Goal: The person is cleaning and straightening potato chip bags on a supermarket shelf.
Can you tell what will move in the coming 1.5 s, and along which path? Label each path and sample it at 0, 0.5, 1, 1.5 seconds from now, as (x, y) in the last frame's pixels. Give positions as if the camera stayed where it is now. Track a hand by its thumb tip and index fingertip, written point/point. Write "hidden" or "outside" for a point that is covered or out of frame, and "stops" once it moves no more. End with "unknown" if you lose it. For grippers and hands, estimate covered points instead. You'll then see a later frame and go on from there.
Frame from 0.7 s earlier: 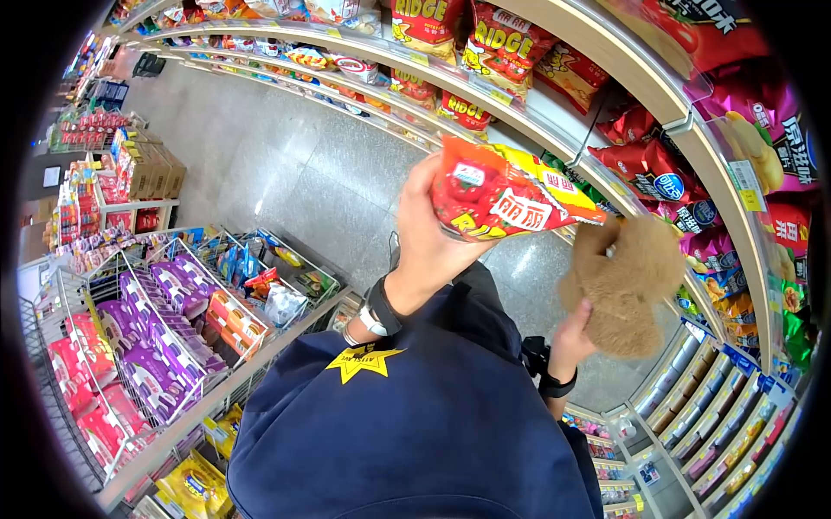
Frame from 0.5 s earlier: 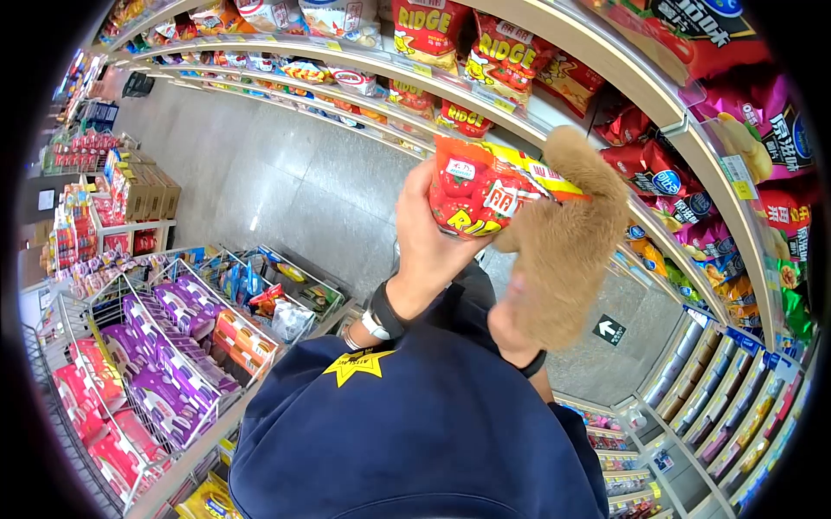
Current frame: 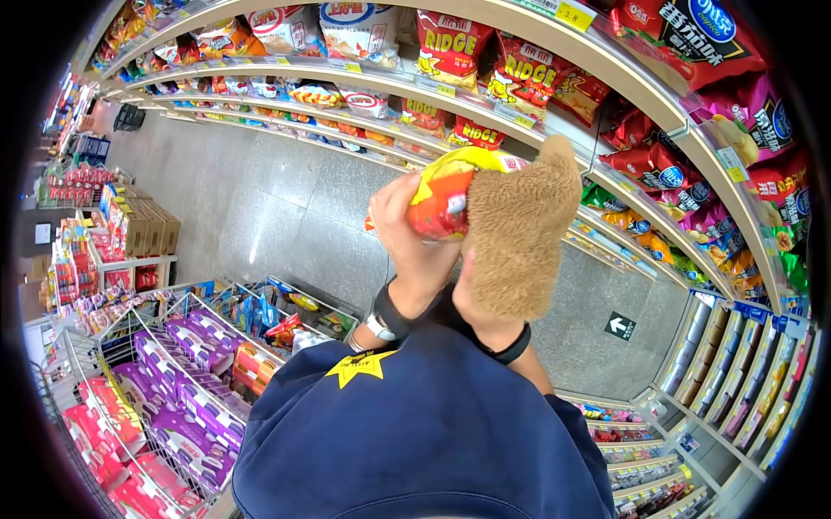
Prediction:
red and yellow Ridge chip bag: (448, 195) (418, 196) (372, 204) (376, 223)
brown fluffy duster: (522, 236) (469, 269) (448, 224) (433, 254)
left hand: (471, 213)/(417, 181) (438, 244)/(378, 193) (368, 219)/(349, 179) (355, 196)/(366, 177)
right hand: (467, 252)/(470, 219) (418, 275)/(433, 235) (401, 268)/(406, 241) (403, 291)/(409, 258)

